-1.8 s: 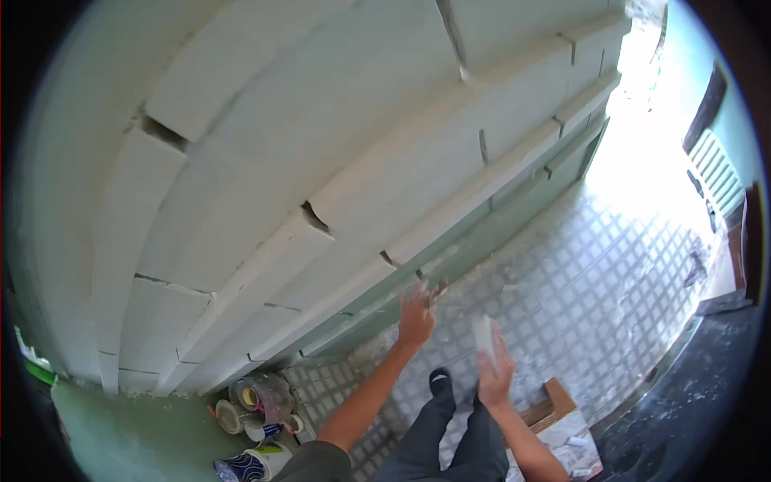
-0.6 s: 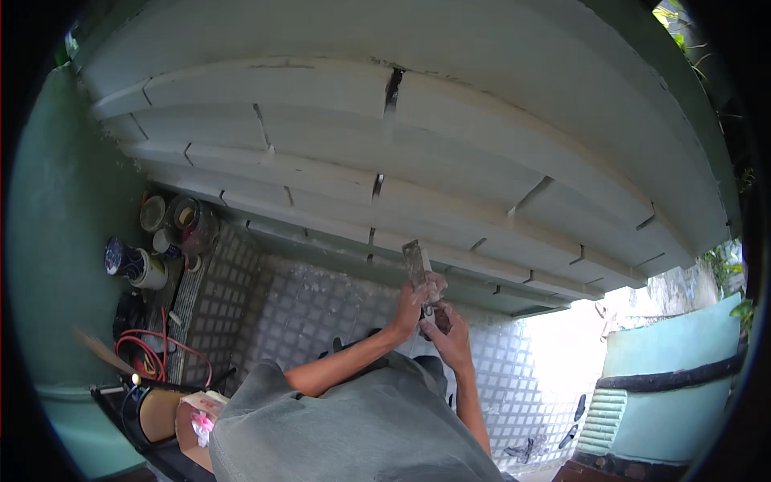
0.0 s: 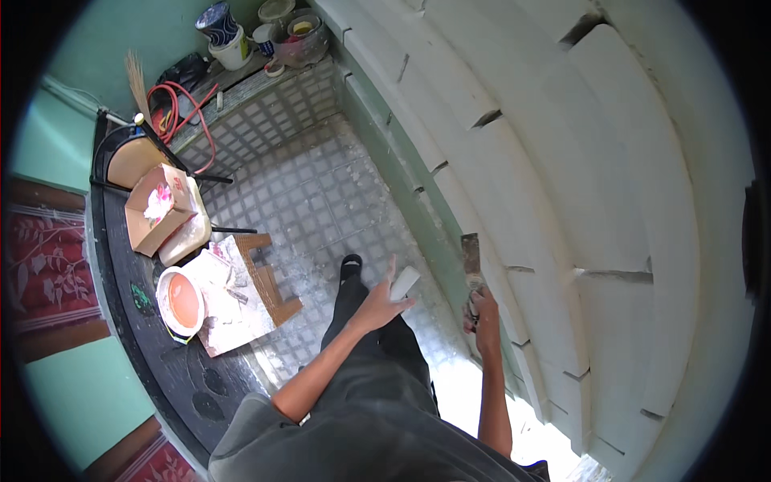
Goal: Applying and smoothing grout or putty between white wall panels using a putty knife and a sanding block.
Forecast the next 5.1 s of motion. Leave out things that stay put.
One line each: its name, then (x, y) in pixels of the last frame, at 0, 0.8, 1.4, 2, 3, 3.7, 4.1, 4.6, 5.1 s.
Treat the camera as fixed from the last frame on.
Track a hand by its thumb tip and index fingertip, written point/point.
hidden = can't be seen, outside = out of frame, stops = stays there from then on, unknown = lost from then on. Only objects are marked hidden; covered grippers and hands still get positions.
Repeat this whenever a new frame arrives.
metal putty knife: (473, 275) (490, 192) (492, 169) (488, 153) (488, 161) (485, 161) (472, 129) (473, 137) (467, 136)
white rolled sanding block: (404, 283) (479, 203) (489, 184) (488, 167) (489, 175) (485, 176) (474, 142) (476, 152) (475, 150)
left hand: (411, 298)/(399, 264) (466, 211)/(475, 168) (475, 188)/(488, 146) (476, 176)/(482, 132) (477, 176)/(483, 139) (470, 167)/(480, 130) (462, 147)/(467, 110) stops
right hand: (470, 295)/(466, 294) (489, 219)/(497, 196) (491, 196)/(500, 176) (488, 184)/(494, 166) (490, 187)/(495, 170) (483, 175)/(492, 160) (475, 155)/(482, 141) (473, 156)/(480, 140) (470, 152)/(472, 141)

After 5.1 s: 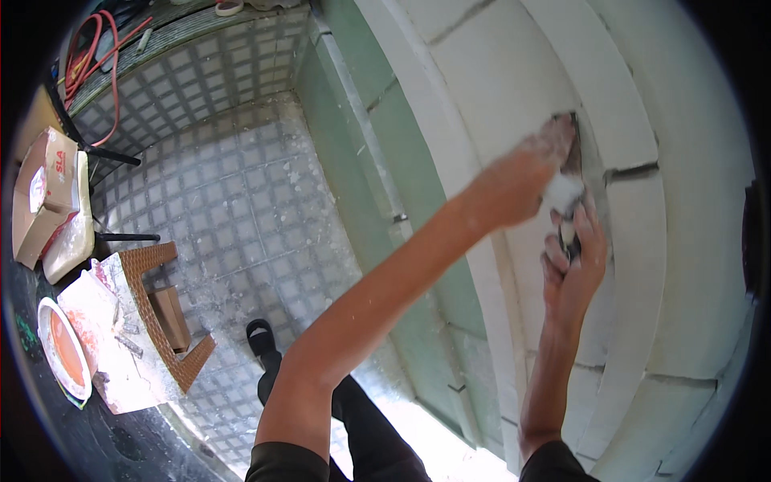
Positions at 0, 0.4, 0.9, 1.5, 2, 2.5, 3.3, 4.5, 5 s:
metal putty knife: (573, 170) (563, 125) (567, 131) (545, 79) (520, 124) (580, 256) (543, 91) (570, 171) (523, 50)
white rolled sanding block: (563, 192) (554, 147) (556, 154) (538, 100) (507, 148) (562, 277) (527, 111) (554, 193) (513, 69)
left hand: (536, 171)/(565, 123) (529, 143)/(557, 93) (521, 131)/(550, 82) (509, 98)/(532, 50) (484, 149)/(509, 85) (537, 258)/(584, 204) (505, 108)/(535, 56) (525, 166)/(558, 113) (488, 70)/(512, 31)
right hand: (580, 199)/(571, 177) (572, 168)/(563, 144) (570, 149)/(557, 134) (558, 104)/(542, 91) (532, 167)/(517, 147) (584, 288)/(580, 256) (548, 131)/(536, 112) (576, 196)/(569, 173) (537, 71)/(523, 63)

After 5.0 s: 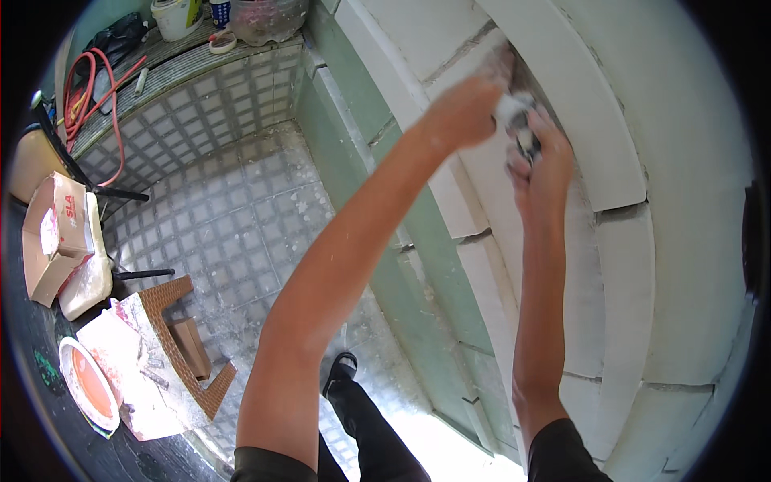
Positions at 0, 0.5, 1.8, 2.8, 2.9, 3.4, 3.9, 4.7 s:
metal putty knife: (519, 93) (564, 236) (540, 127) (524, 91) (513, 89) (507, 66) (559, 241) (459, 147)
white rolled sanding block: (510, 110) (544, 256) (530, 151) (520, 112) (508, 112) (501, 86) (545, 269) (436, 168)
left hand: (486, 112)/(508, 70) (531, 236)/(560, 180) (507, 149)/(527, 97) (496, 126)/(501, 83) (491, 124)/(497, 91) (480, 107)/(490, 72) (532, 255)/(561, 203) (425, 183)/(438, 130)
right hand: (532, 116)/(519, 105) (571, 263)/(563, 229) (550, 159)/(543, 137) (534, 124)/(522, 105) (528, 125)/(514, 110) (514, 98)/(501, 89) (560, 265)/(556, 237) (464, 179)/(450, 184)

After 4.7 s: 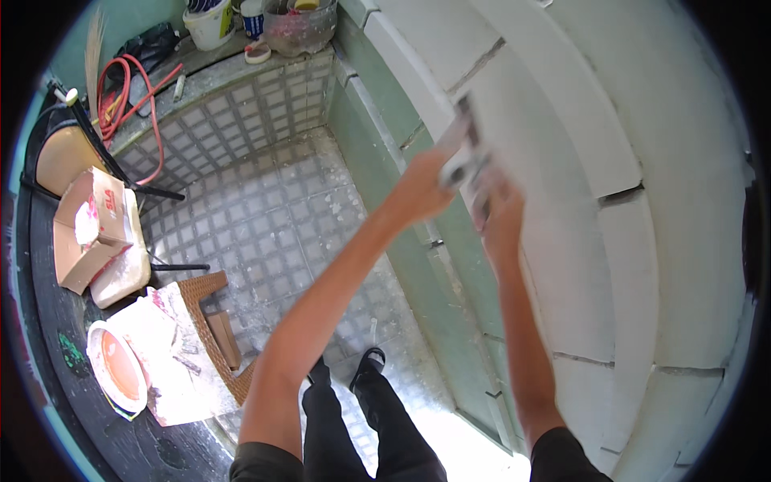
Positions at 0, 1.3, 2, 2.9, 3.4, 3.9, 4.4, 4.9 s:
metal putty knife: (475, 151) (403, 167) (390, 128) (422, 164) (411, 145) hidden hidden hidden
white rolled sanding block: (455, 170) (368, 291) (409, 384) (346, 257) (391, 242) (564, 227) (582, 251) (548, 140)
left hand: (446, 183)/(456, 136) (374, 301)/(382, 268) (358, 97)/(415, 121) (410, 141)/(432, 155) (450, 142)/(459, 134) (419, 134)/(445, 171) (415, 130)/(447, 165) (414, 121)/(451, 156)
right hand: (480, 178)/(469, 183) (337, 333)/(382, 247) (436, 410)/(437, 376) (359, 270)/(366, 254) (399, 249)/(406, 249) (573, 232)/(569, 266) (579, 241)/(576, 261) (559, 169)/(559, 183)

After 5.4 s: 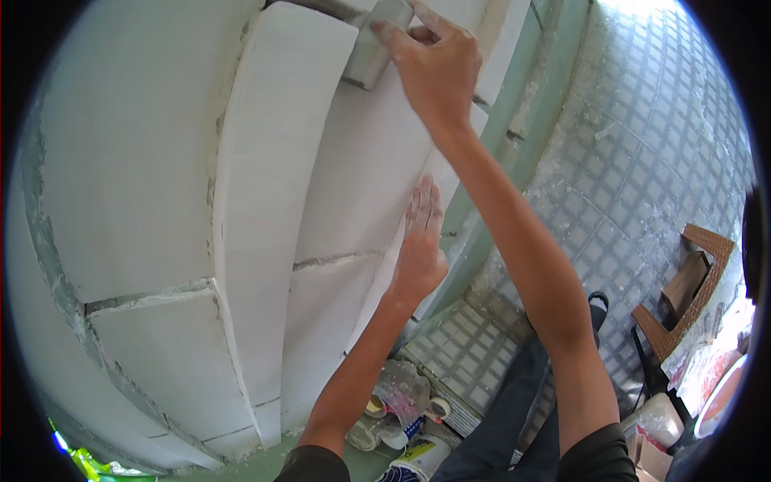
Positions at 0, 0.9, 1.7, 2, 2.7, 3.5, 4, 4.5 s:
white rolled sanding block: (375, 46) (311, 212) (311, 207) (317, 223) (321, 178) (337, 130) (309, 223) (358, 76)
left hand: (436, 248)/(434, 200) (433, 240)/(433, 202) (444, 239)/(425, 188) (437, 237)/(425, 193) (446, 240)/(435, 193) stops
right hand: (376, 53)/(390, 51) (336, 169)/(343, 155) (322, 185)/(329, 183) (319, 204)/(318, 179) (338, 139)/(349, 142) (348, 131)/(354, 135) (325, 181)/(333, 175) (365, 85)/(375, 90)

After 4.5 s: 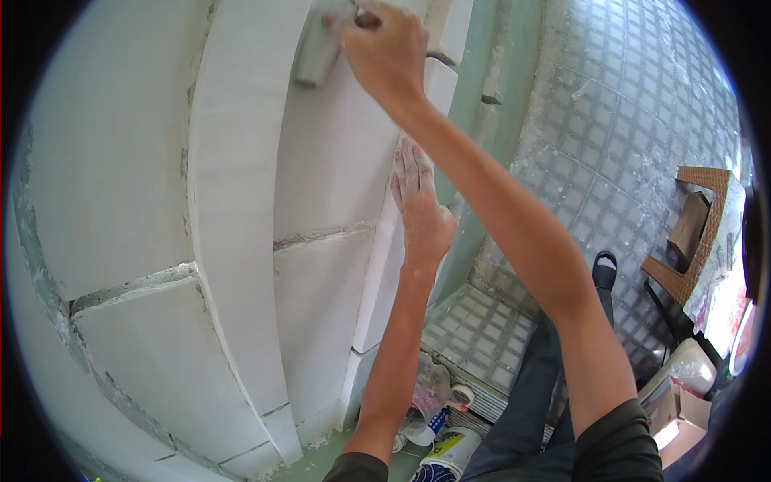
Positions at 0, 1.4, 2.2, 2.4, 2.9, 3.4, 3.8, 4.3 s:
metal putty knife: hidden hidden hidden hidden (421, 317) (452, 246) (410, 253) (314, 230)
white rolled sanding block: (318, 43) outside outside outside (432, 445) (482, 299) (447, 292) (340, 225)
left hand: (439, 201)/(422, 154) outside outside outside (434, 435)/(427, 434) (488, 292)/(446, 293) (454, 278)/(380, 301) (350, 212)/(300, 274)
right hand: (326, 49)/(336, 54) outside outside outside (434, 338)/(448, 325) (474, 250)/(468, 237) (434, 262)/(412, 236) (335, 220)/(310, 214)

